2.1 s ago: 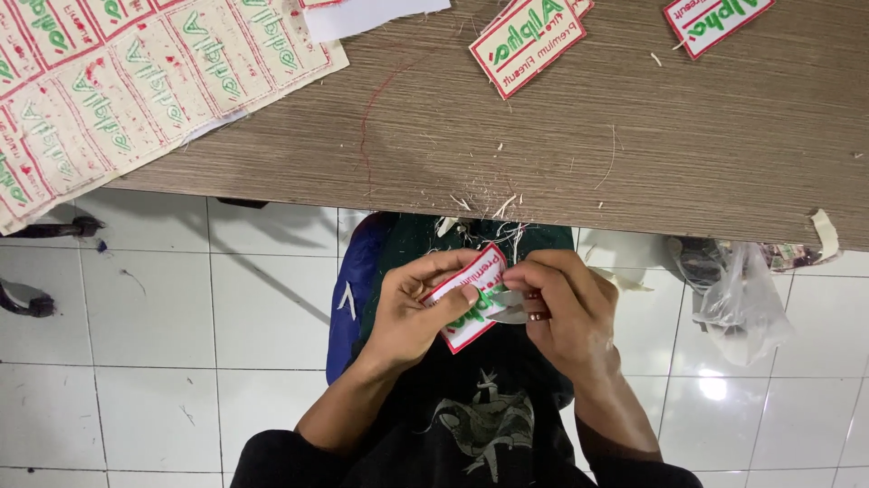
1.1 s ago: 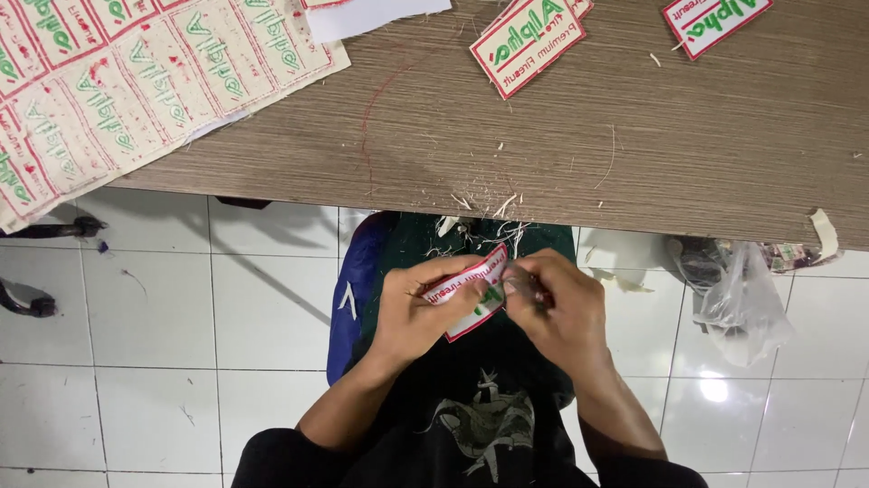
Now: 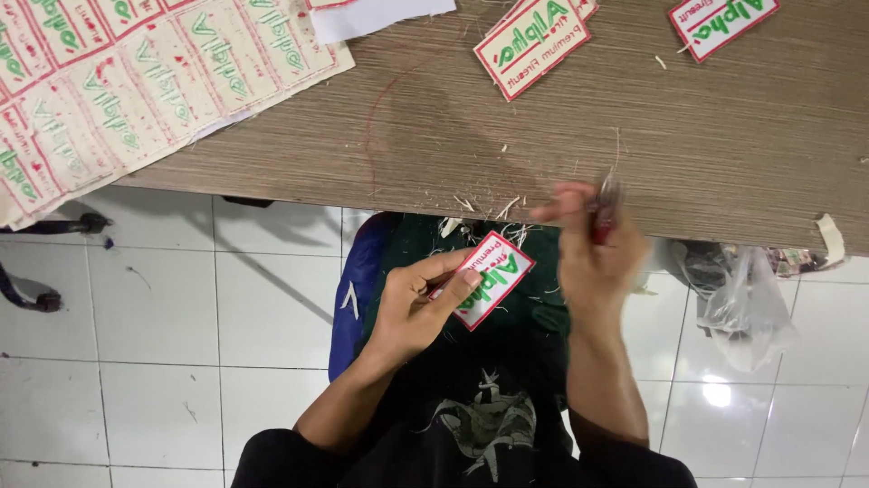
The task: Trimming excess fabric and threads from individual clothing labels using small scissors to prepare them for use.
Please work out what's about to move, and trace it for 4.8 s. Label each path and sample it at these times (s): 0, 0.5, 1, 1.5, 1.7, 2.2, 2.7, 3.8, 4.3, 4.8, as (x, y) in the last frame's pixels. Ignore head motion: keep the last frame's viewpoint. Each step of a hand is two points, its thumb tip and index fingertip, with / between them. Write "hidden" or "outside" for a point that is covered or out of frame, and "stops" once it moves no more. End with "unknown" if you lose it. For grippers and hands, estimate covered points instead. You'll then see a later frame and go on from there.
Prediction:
red-bordered white Alpha label: (487, 279) (516, 251) (513, 244) (520, 226) (511, 229) (493, 261) (485, 279) (500, 278) stops
red-handled thread snips: (604, 213) (609, 226) (596, 232) (598, 242) (583, 251) (543, 282) (526, 282) (532, 291) (526, 287) (533, 285)
left hand: (479, 277)/(483, 256) (485, 298)/(490, 298) (365, 204)/(362, 173) (374, 214)/(291, 163) (469, 267)/(449, 224) (463, 263)/(472, 248) (469, 277)/(482, 279) (475, 263)/(484, 259) (474, 267)/(483, 262) (472, 266)/(481, 255)
right hand: (573, 189)/(555, 187) (577, 218)/(571, 222) (568, 230)/(560, 230) (565, 229)/(563, 235) (544, 238)/(548, 249) (519, 283)/(548, 264) (501, 282)/(528, 266) (509, 286)/(535, 278) (504, 286)/(532, 277) (507, 285)/(541, 275)

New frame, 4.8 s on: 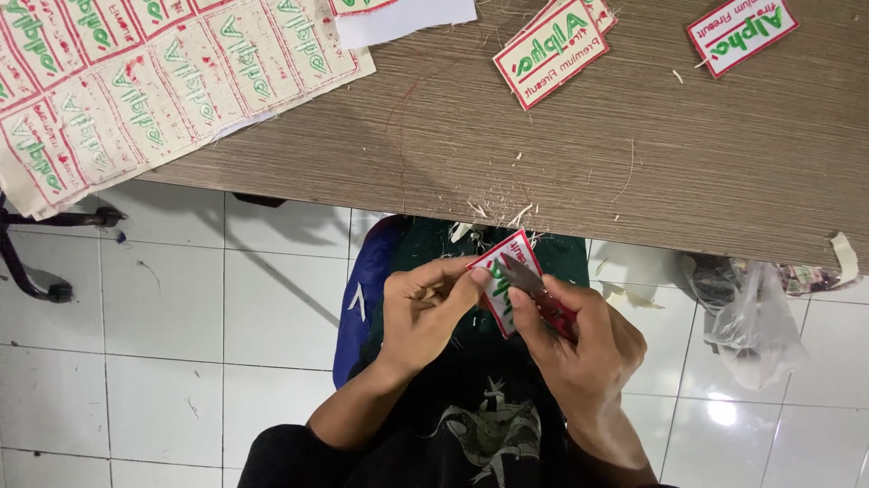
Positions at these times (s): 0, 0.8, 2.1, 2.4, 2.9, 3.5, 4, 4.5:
red-handled thread snips: (542, 294) (542, 298) (532, 297) (537, 297) (581, 296) (571, 296) (545, 298) (540, 297)
left hand: (481, 272)/(491, 262) (483, 278)/(489, 270) (484, 278)/(488, 272) (487, 283)/(489, 273) (380, 222)/(359, 182) (486, 275)/(485, 258) (486, 280)/(489, 258) (488, 277)/(494, 266)
right hand: (516, 292)/(550, 285) (517, 300)/(553, 287) (511, 296)/(534, 283) (518, 295)/(540, 289) (527, 288)/(533, 300) (528, 280)/(538, 282) (524, 298)/(554, 287) (517, 297)/(551, 288)

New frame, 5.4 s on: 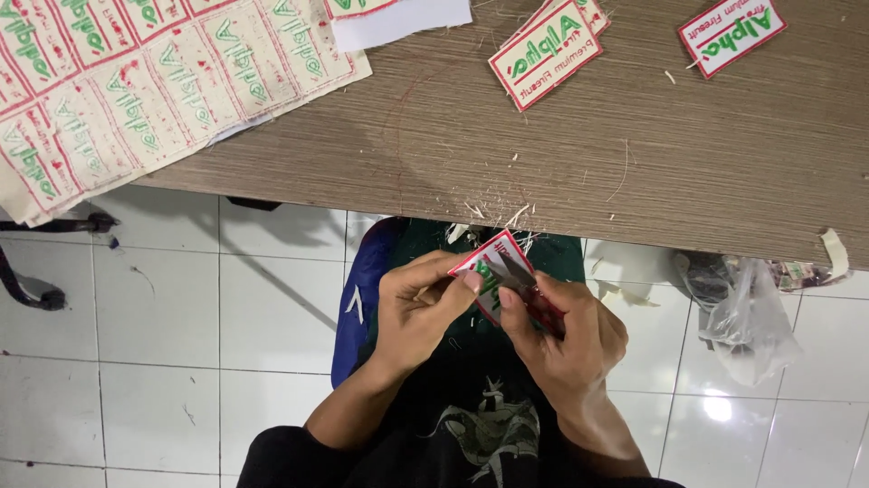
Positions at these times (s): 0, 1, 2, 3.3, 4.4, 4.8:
red-bordered white Alpha label: (497, 277) (493, 279) (528, 268) (511, 276) (510, 280) (508, 293)
red-handled thread snips: (531, 294) (534, 300) (577, 270) (567, 282) (557, 291) (548, 292)
left hand: (478, 277)/(485, 262) (477, 276)/(485, 264) (420, 224)/(424, 200) (492, 285)/(507, 257) (495, 286)/(491, 235) (490, 288)/(492, 240)
right hand: (506, 292)/(544, 283) (511, 300)/(534, 287) (541, 256)/(535, 265) (546, 280)/(576, 269) (536, 290)/(559, 276) (531, 295)/(549, 275)

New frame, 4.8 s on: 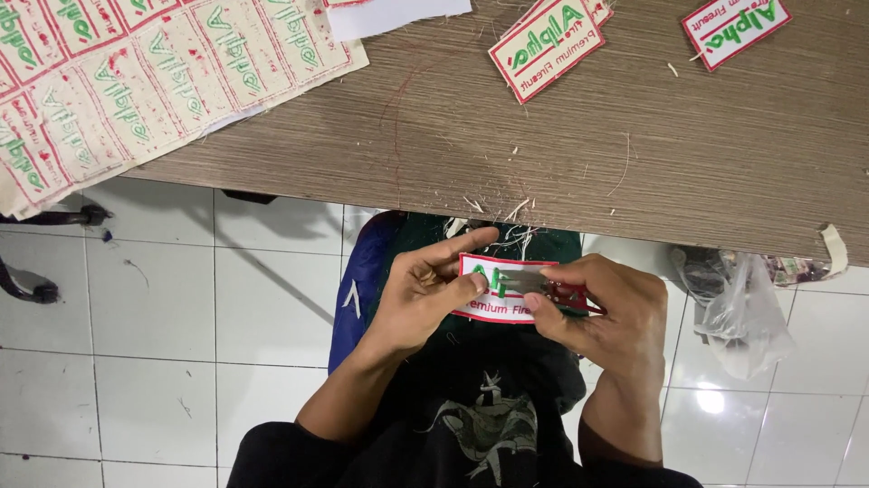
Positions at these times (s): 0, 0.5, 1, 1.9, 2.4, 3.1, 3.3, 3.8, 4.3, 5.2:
red-bordered white Alpha label: (506, 289) (501, 298) (506, 296) (506, 258) (504, 240) (514, 251) (514, 260) (506, 233) (494, 242) (496, 252)
red-handled thread snips: (547, 287) (548, 292) (567, 278) (593, 253) (529, 277) (539, 283) (537, 291) (530, 318) (517, 275) (529, 270)
left hand: (489, 284)/(491, 235) (484, 289)/(495, 241) (480, 286)/(487, 234) (490, 268)/(492, 255) (484, 265)/(482, 236) (497, 280)/(493, 263) (490, 283)/(486, 281) (483, 240)/(481, 263) (491, 257)/(491, 256) (483, 259)/(483, 246)
right hand: (530, 291)/(548, 271) (532, 296)/(543, 277) (553, 286)/(565, 269) (577, 255)/(593, 237) (508, 277)/(538, 268) (515, 285)/(554, 271) (513, 293)/(549, 282) (517, 329)/(541, 305) (499, 278)/(523, 267) (509, 271)/(538, 262)

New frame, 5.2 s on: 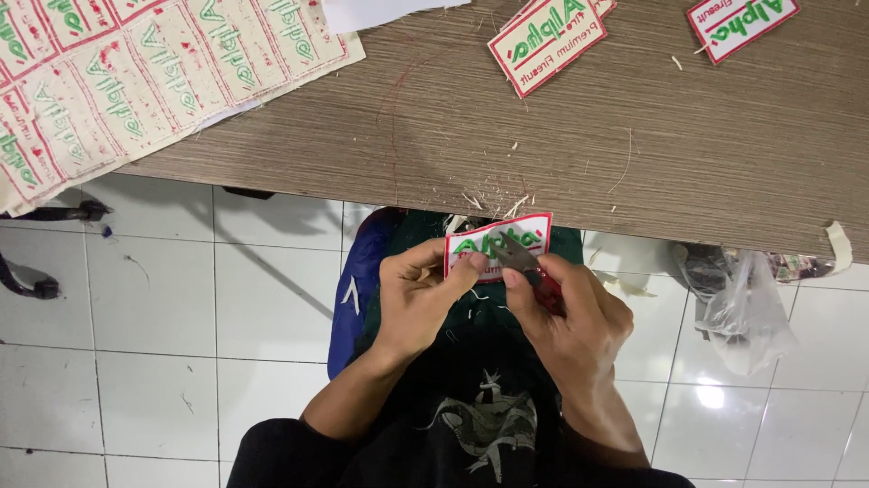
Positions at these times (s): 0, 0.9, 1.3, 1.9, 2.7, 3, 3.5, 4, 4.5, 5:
red-bordered white Alpha label: (497, 249) (487, 243) (494, 254) (499, 264) (519, 254) (503, 239) (478, 293) (474, 303) stops
red-handled thread snips: (531, 268) (521, 264) (573, 287) (543, 264) (598, 246) (565, 250) (569, 278) (557, 279) (553, 275) (554, 291)
left hand: (483, 257)/(484, 243) (483, 249)/(465, 209) (481, 254)/(466, 216) (486, 276)/(472, 232) (418, 205)/(419, 188) (489, 247)/(490, 224) (491, 266)/(496, 263) (482, 277)/(493, 272) (487, 285)/(500, 273) (481, 288)/(492, 282)
right hand: (510, 269)/(539, 260) (507, 265)/(531, 256) (508, 286)/(552, 258) (546, 241)/(532, 242) (562, 229)/(549, 244) (531, 239)/(524, 256) (537, 280)/(528, 272) (536, 277)/(565, 262) (532, 274)/(557, 261) (538, 290)/(561, 275)

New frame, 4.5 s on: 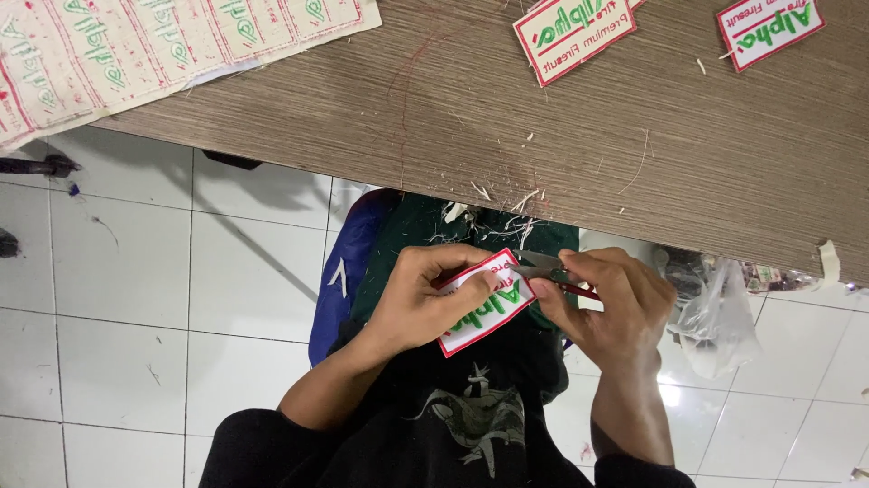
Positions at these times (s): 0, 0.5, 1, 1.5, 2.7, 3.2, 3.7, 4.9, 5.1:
red-handled thread snips: (559, 274) (559, 290) (560, 300) (576, 282) (561, 291) (551, 286) (541, 340) (573, 294) (565, 292)
left hand: (493, 280)/(506, 267) (486, 282)/(496, 276) (485, 279)/(498, 273) (488, 281)/(500, 278) (492, 283)/(501, 283) (493, 287)/(506, 283) stops
right hand: (538, 271)/(564, 260) (542, 288)/(567, 274) (537, 290)/(566, 285) (584, 291)/(584, 278) (541, 292)/(569, 275) (540, 282)/(560, 272) (523, 290)/(517, 286) (552, 296)/(578, 292) (550, 295)/(568, 301)

